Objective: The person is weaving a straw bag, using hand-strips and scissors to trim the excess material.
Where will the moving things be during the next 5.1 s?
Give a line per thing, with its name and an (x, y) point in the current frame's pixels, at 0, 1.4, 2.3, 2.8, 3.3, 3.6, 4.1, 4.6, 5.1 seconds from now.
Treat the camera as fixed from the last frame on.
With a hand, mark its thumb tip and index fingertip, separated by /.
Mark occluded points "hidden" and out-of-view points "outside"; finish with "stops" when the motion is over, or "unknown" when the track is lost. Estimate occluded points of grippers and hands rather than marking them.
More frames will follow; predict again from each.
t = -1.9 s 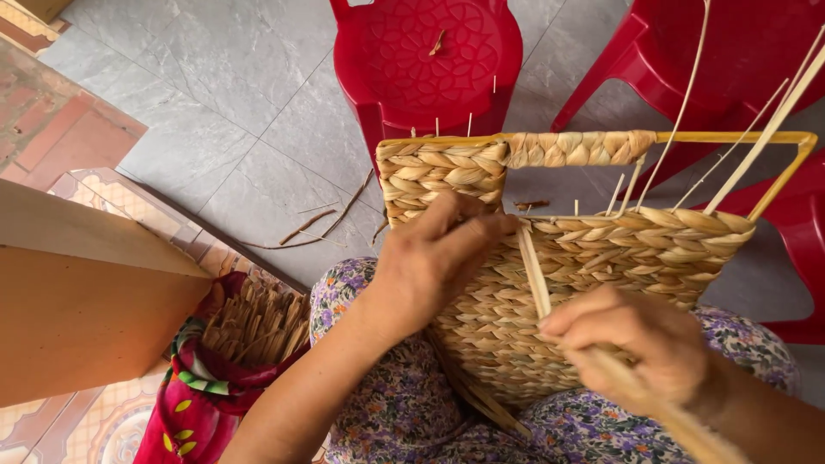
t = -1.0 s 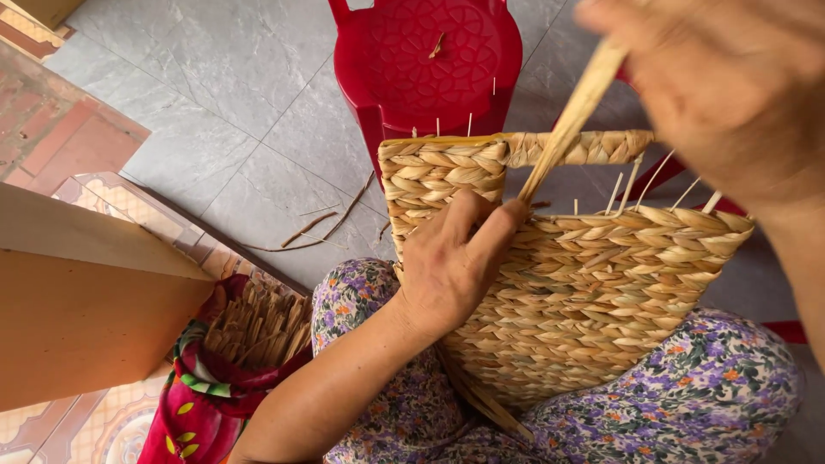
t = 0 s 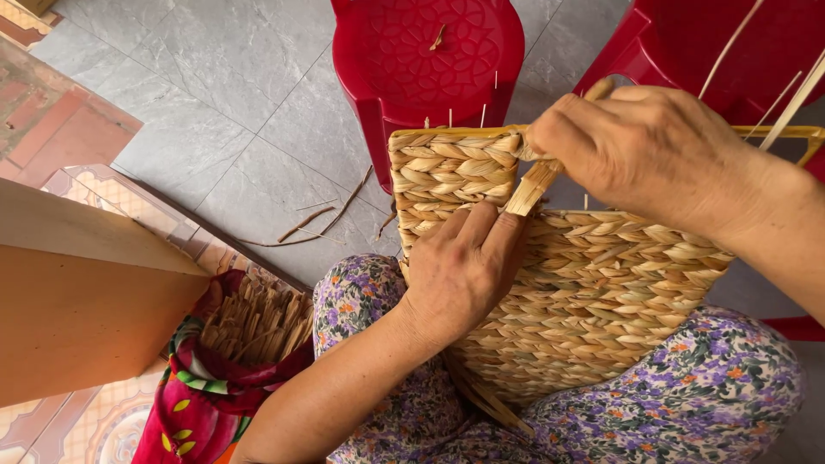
flat dried straw strip: (539, 180) (548, 117) (537, 185) (558, 250) (597, 327) (606, 335) (595, 86) (607, 192) (562, 224)
left hand: (513, 236)/(517, 203) (536, 263)/(555, 222) (533, 229)/(529, 199) (526, 223)/(526, 199) (534, 227)/(533, 203) (543, 223)/(540, 207) (544, 215)/(527, 217) (535, 209)/(518, 212) (533, 215)/(525, 208)
right hand: (558, 141)/(555, 128) (544, 141)/(540, 136) (687, 170)/(664, 139) (584, 298)/(583, 267) (585, 284)/(563, 257) (577, 316)/(574, 293) (602, 115)/(614, 112) (613, 173)/(605, 142) (567, 201)/(566, 180)

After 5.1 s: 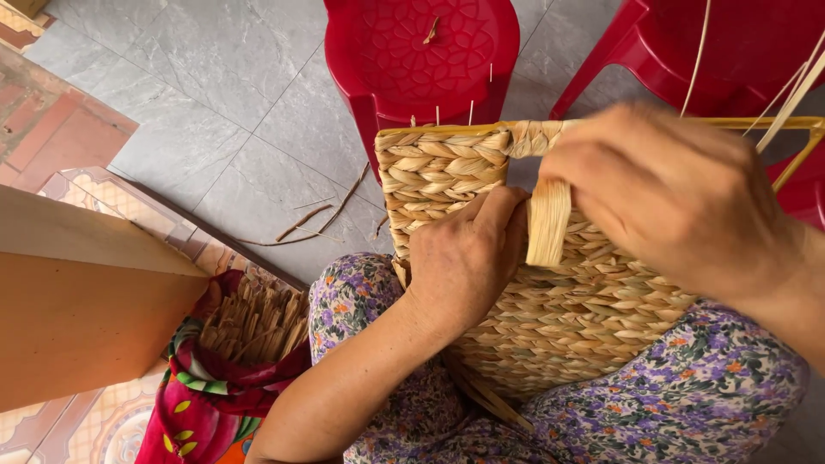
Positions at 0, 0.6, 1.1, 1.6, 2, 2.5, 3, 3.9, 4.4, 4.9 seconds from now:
flat dried straw strip: (549, 219) (549, 167) (527, 101) (538, 120) (548, 125) (559, 160) (551, 154) (616, 318) (702, 312) (713, 172)
left hand: (522, 209)/(515, 202) (528, 197)/(503, 195) (543, 238)/(532, 223) (538, 259)/(549, 221) (548, 231)/(533, 208) (546, 207)/(530, 205) (542, 204)/(525, 204) (532, 198)/(522, 191) (537, 219)/(538, 203) (527, 210)/(549, 174)
right hand: (555, 194)/(552, 173) (585, 122)/(564, 93) (516, 84)/(513, 103) (543, 164)/(527, 164) (538, 167)/(517, 173) (555, 91)/(543, 81) unknown

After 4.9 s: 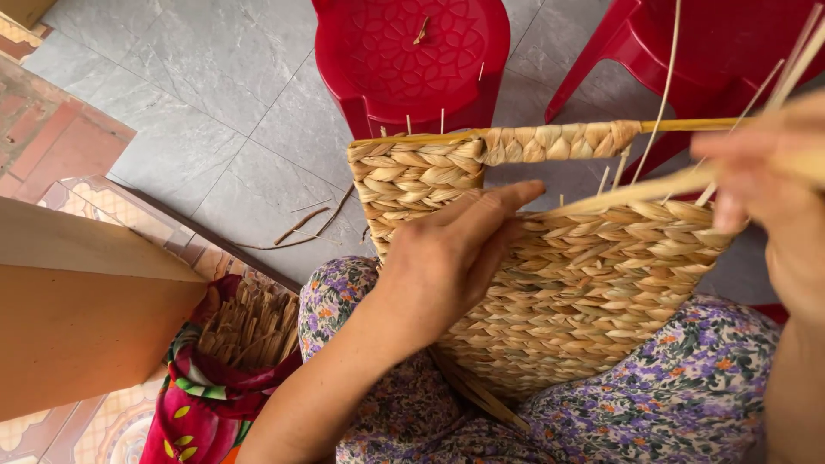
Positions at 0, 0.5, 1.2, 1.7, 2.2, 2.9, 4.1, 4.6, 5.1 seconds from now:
flat dried straw strip: (696, 178) (618, 79) (549, 193) (568, 100) (573, 121) (565, 185) (557, 177) (591, 337) (718, 210)
left hand: (511, 221)/(530, 185) (539, 197)/(524, 194) (527, 204)/(526, 188) (532, 205)/(523, 165) (559, 221)/(535, 216) (561, 238)/(531, 209) (552, 213)/(541, 222) (542, 202)/(533, 205) (531, 238)/(548, 196)
right hand: (734, 162)/(707, 161) (687, 6)/outside (563, 142)/(552, 131) (594, 64)/(575, 35) (576, 169)/(551, 152) (555, 174)/(548, 181) (575, 268)/(574, 231) (596, 278)/(559, 260) (643, 199)/(632, 179)

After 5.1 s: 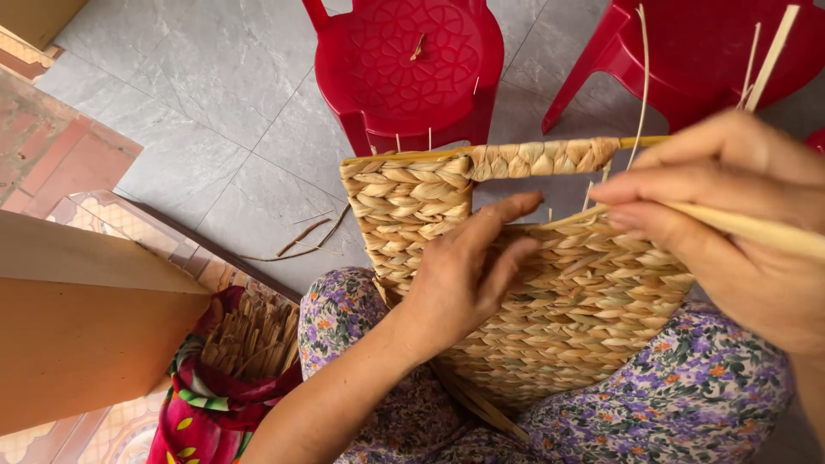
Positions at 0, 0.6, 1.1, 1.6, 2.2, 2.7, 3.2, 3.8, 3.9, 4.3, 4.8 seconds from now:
flat dried straw strip: (696, 213) (524, 121) (527, 152) (543, 91) (550, 166) (554, 175) (548, 174) (542, 181) (539, 183) (553, 238) (619, 237)
left hand: (519, 242)/(534, 201) (529, 204)/(525, 188) (534, 212)/(533, 201) (540, 215)/(533, 223) (558, 227)/(536, 218) (559, 226)/(534, 224) (554, 225)/(526, 211) (528, 201)/(530, 205) (525, 198)/(529, 206) (525, 190)/(521, 200) (530, 190)/(515, 195)
right hand: (625, 202)/(613, 184) (589, 28)/(566, 46) (545, 194)/(515, 186) (546, 110)/(526, 62) (571, 133)/(551, 127) (576, 118)/(561, 125) (562, 137)/(551, 141) (750, 106)/(743, 87) (664, 216)/(664, 198) (576, 273)/(579, 255) (596, 254)/(577, 228)

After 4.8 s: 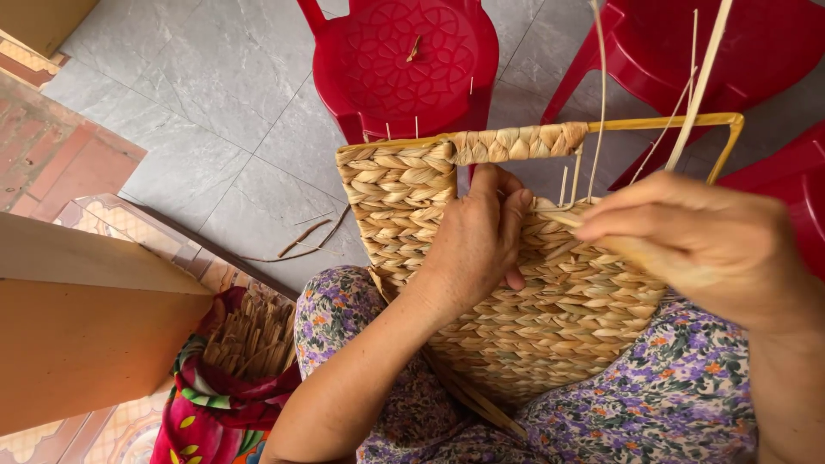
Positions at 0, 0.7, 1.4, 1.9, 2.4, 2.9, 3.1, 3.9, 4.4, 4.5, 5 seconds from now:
flat dried straw strip: (619, 242) (575, 163) (514, 140) (543, 116) (562, 148) (562, 162) (565, 164) (557, 178) stops
left hand: (530, 194)/(516, 200) (515, 253)/(541, 211) (540, 207)/(528, 201) (544, 218)/(515, 214) (550, 207)/(543, 199) (551, 212)/(534, 204) (551, 209)/(533, 200) (543, 237)/(554, 219) (557, 253)/(561, 214) (556, 253)/(563, 212) (534, 207)/(535, 153)
right hand: (596, 259)/(577, 233) (577, 156)/(578, 141) (541, 187)/(506, 175) (538, 137)/(529, 132) (566, 123)/(559, 110) (562, 134)/(550, 138) (564, 131)/(553, 130) (549, 159)/(540, 165) (553, 150)/(544, 152) (551, 155)/(537, 156) (589, 162)/(570, 138)

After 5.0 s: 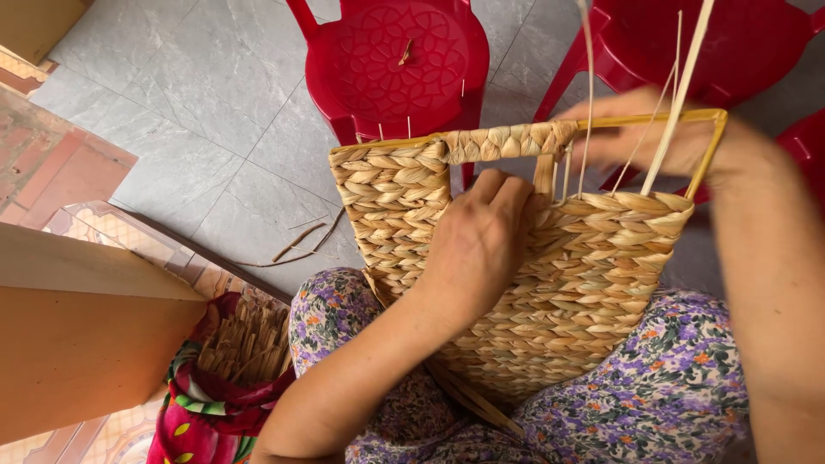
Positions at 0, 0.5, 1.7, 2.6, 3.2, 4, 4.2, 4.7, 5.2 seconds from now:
flat dried straw strip: (544, 174) (541, 195) (603, 174) (501, 158) (565, 130) (558, 158) (563, 157) (562, 167) (548, 170)
left hand: (518, 203)/(517, 149) (529, 196)/(523, 188) (512, 226)/(539, 196) (533, 191)/(523, 188) (542, 191)/(537, 194) (552, 200)/(539, 186) (557, 203)/(541, 198) (556, 198)/(537, 173) (540, 179)/(527, 186)
right hand: (574, 158)/(556, 135) (545, 222)/(548, 202) (584, 181)/(584, 162) (530, 168)/(502, 156) (564, 135)/(535, 109) (575, 150)/(557, 143) (580, 128)/(564, 123) (564, 144)/(550, 136) (725, 93)/(709, 79)

